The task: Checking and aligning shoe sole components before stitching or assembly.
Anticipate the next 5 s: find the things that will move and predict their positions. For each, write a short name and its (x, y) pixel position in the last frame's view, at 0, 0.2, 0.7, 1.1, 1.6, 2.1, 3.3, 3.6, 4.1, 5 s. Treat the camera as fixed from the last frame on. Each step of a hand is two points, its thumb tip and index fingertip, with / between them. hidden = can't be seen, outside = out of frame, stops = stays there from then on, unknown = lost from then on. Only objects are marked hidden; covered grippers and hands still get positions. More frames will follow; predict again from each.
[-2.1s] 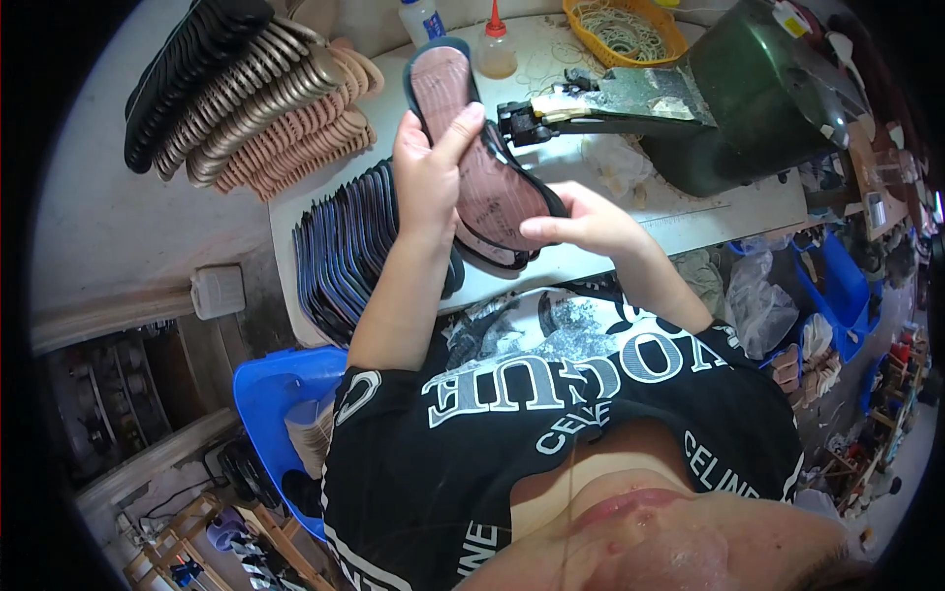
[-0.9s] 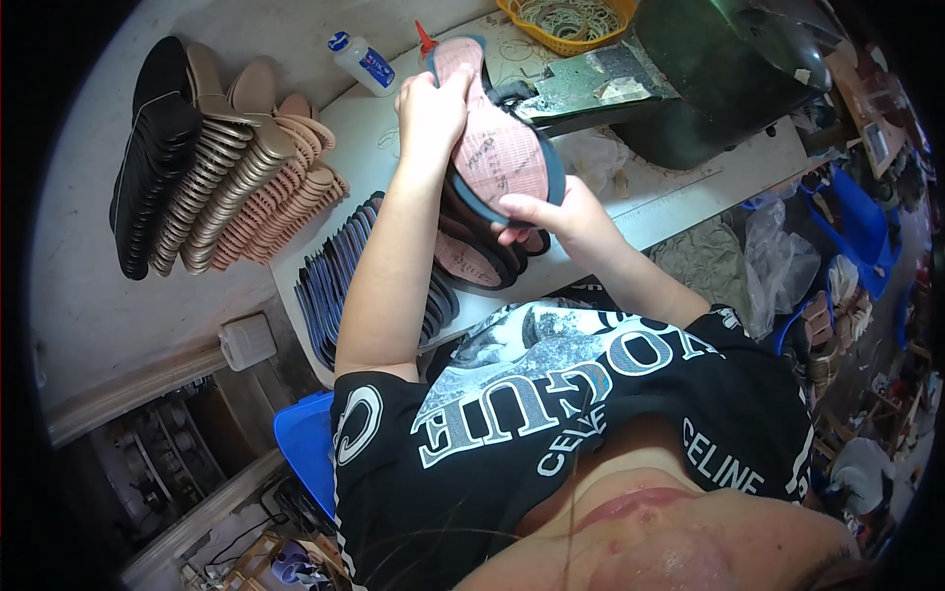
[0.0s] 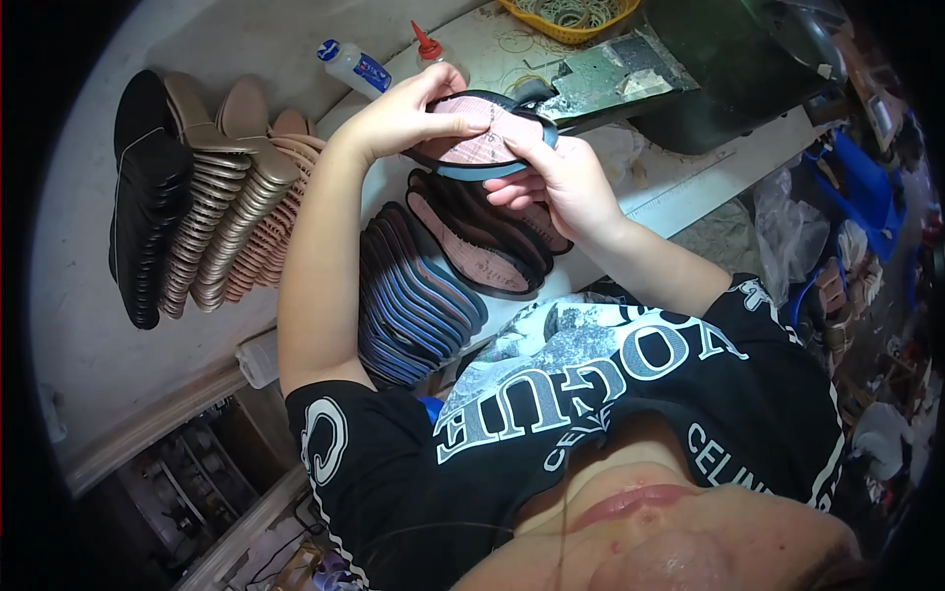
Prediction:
pink insole with black edging: (465, 130) (455, 145) (469, 205) (536, 185) (525, 156) (495, 118) (440, 194) (534, 215) (539, 164) (481, 230)
left hand: (476, 128)/(464, 100) (472, 129)/(457, 114) (492, 136)/(467, 155) (505, 140)/(481, 173) (482, 125)/(449, 144) (445, 91)/(411, 98) (481, 133)/(462, 148) (505, 130)/(482, 167) (484, 94)/(448, 138) (438, 277)/(431, 263)
right hand: (519, 134)/(495, 160) (515, 125)/(494, 157) (527, 123)/(512, 146) (528, 191)/(524, 193) (566, 225)/(556, 237) (534, 165)/(509, 180) (520, 114)/(503, 146) (542, 159)/(531, 176) (586, 168)/(573, 185) (461, 299)/(461, 276)

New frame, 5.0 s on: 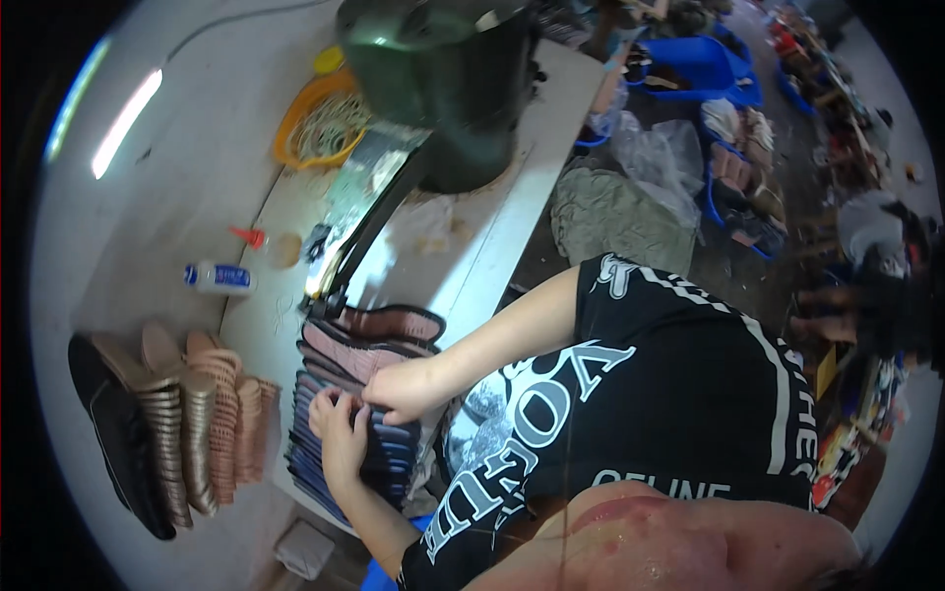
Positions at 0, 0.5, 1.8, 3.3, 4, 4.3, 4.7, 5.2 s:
pink insole with black edging: (354, 393) (335, 421) (345, 299) (323, 283) (335, 337) (386, 309) (370, 280) (347, 265)
left hand: (365, 413)/(353, 405) (291, 416)/(270, 410) (293, 281)/(285, 278) (311, 272)/(298, 271) (316, 292)/(315, 312) (317, 282)/(339, 307) (326, 284)/(328, 314) (291, 259)/(290, 300)
right hand: (388, 421)/(379, 403) (390, 420)/(380, 415) (383, 336)/(373, 336) (332, 275)/(333, 294) (324, 264)/(333, 281) (368, 316)/(373, 315) (348, 278)/(359, 284) (379, 313)/(379, 328)

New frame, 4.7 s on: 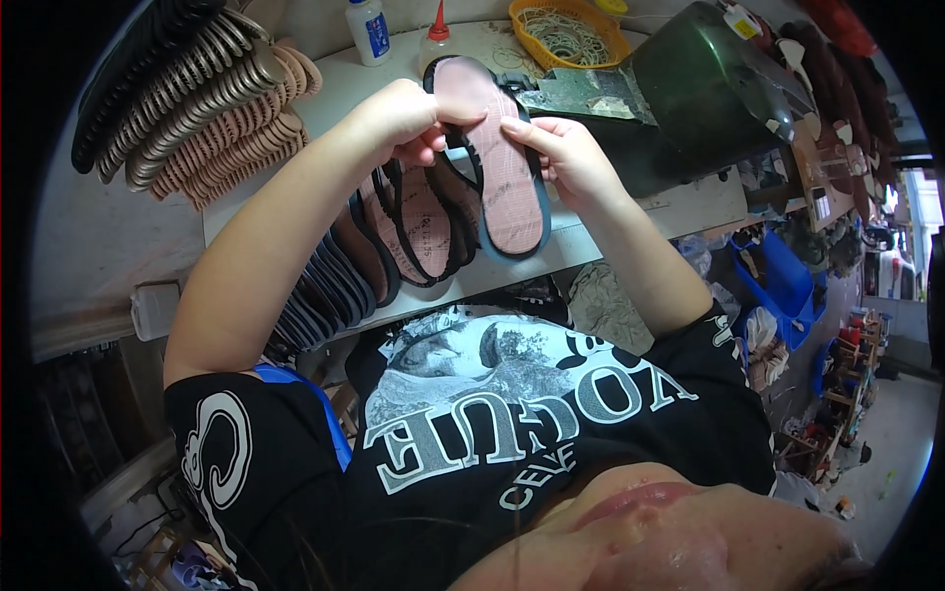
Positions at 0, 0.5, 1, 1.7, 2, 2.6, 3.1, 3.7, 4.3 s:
pink insole with black edging: (495, 155) (495, 125) (479, 96) (415, 124) (417, 178) (514, 159) (423, 177) (433, 203) (433, 203)
pink insole with black edging: hidden hidden hidden hidden hidden hidden hidden (370, 258) (410, 204)
left hand: (483, 117)/(452, 138) (475, 72)/(431, 96) (470, 89)/(481, 62) (459, 112)/(441, 118) (465, 116)/(441, 135) (485, 97)/(435, 121) (356, 93)/(365, 121) (359, 247)/(374, 241) (361, 190)/(353, 164)
right hand: (509, 132)/(502, 147) (507, 179)/(486, 190) (492, 118)/(467, 132) (505, 103)/(474, 129) (493, 102)/(477, 129) (548, 176)/(530, 190) (449, 199)/(437, 205) (431, 287)/(416, 257) (456, 234)/(437, 205)

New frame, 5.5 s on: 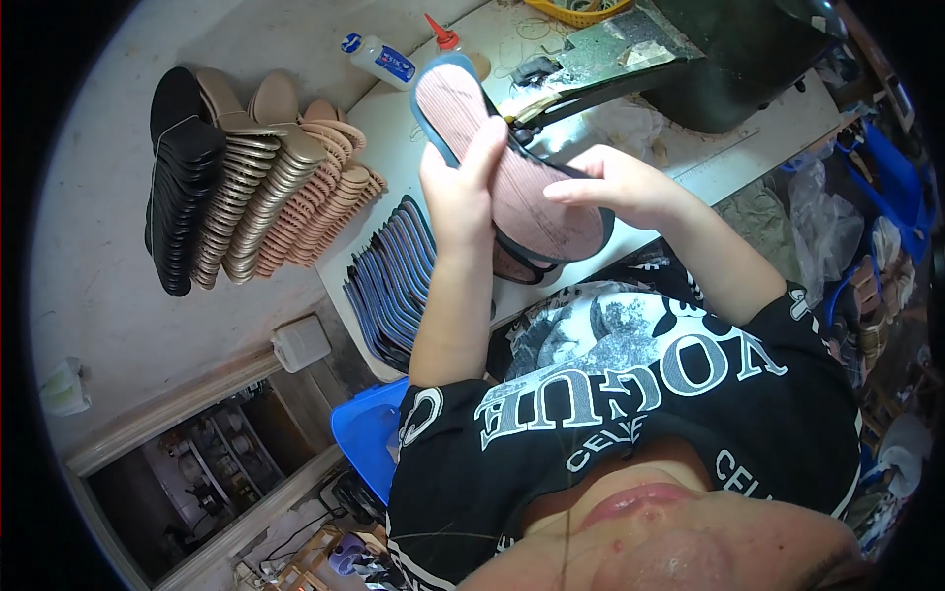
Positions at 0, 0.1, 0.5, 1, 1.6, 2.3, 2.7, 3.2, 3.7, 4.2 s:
pink insole with black edging: (509, 170) (503, 149) (525, 131) (515, 128) (484, 121) (460, 146) (464, 164) (531, 164) (521, 141) (512, 124)
left hand: (499, 126)/(488, 112) (480, 96)/(472, 88) (501, 74)/(467, 87) (484, 63)/(477, 89) (497, 105)/(486, 87) (491, 107)/(462, 116) (471, 113)/(459, 131) (484, 101)/(475, 156) (485, 98)/(457, 126) (465, 83)/(443, 116)
right hand: (553, 196)/(551, 209) (565, 191)/(556, 203) (575, 159)/(557, 167) (553, 166)/(535, 180) (532, 105)/(511, 141) (532, 91)/(514, 126) (513, 94)/(500, 120) (532, 180)/(529, 182) (521, 131)/(509, 137) (549, 185)/(539, 206)

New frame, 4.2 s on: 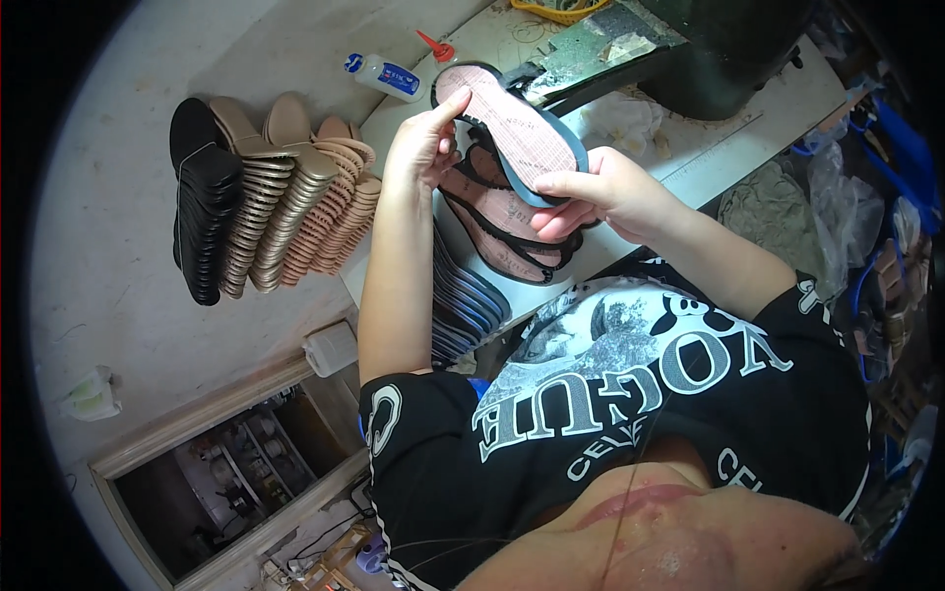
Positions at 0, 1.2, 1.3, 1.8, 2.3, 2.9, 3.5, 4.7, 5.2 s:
pink insole with black edging: (509, 129) (458, 144) (452, 158) (485, 204) (576, 170) (529, 132) (495, 202) (498, 229) (498, 229)
pink insole with black edging: hidden hidden hidden hidden hidden hidden (471, 274) (487, 263) (496, 230)
left hand: (465, 93)/(448, 125) (500, 119)/(476, 122) (505, 118)/(479, 128) (506, 125)/(487, 148) (512, 113)/(491, 159) (475, 81)/(472, 119) (491, 266)/(468, 262) (466, 261)/(468, 225) (502, 235)/(490, 210)
right hand: (544, 184)/(539, 206) (535, 106)/(524, 137) (534, 104)/(523, 132) (520, 104)/(517, 131) (565, 156)/(569, 167) (547, 132)/(548, 150) (515, 225)/(520, 190) (525, 274)/(525, 289) (524, 255)/(535, 266)

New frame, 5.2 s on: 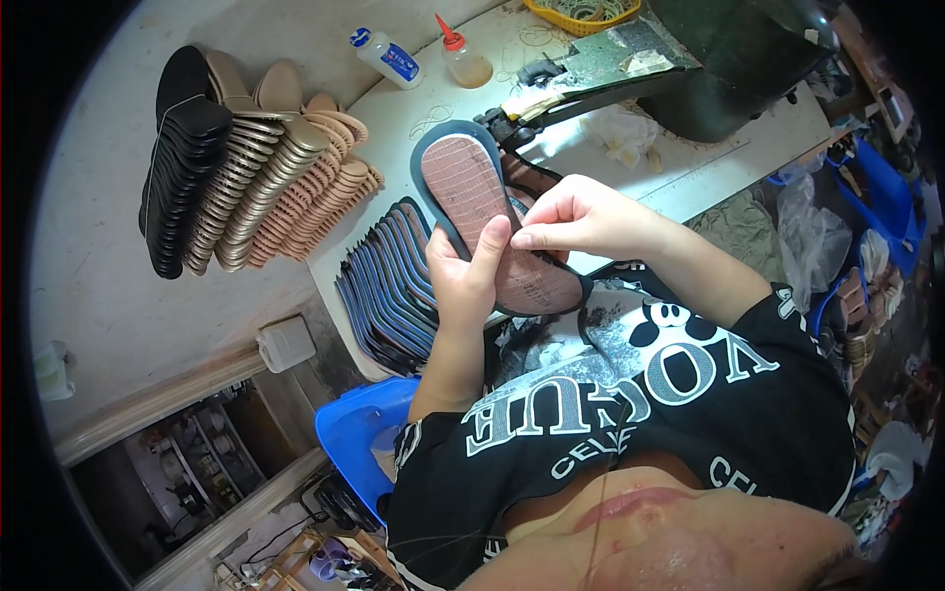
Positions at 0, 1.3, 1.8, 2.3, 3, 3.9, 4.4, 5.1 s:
pink insole with black edging: (493, 222) (529, 125) (506, 115) (484, 109) (476, 168) (542, 142) (512, 89) (463, 116)
left hand: (502, 226)/(486, 202) (504, 62)/(474, 84) (503, 64)/(477, 46) (497, 102)/(484, 92) (504, 111)/(482, 127) (511, 102)/(475, 140) (472, 51)/(418, 48) (503, 101)/(481, 102)
right hand: (522, 249)/(529, 263) (557, 174)/(541, 182) (532, 136)/(514, 149) (528, 111)/(504, 121) (536, 101)/(516, 115) (574, 222)/(571, 232) (530, 127)/(521, 139) (535, 89)/(520, 117)

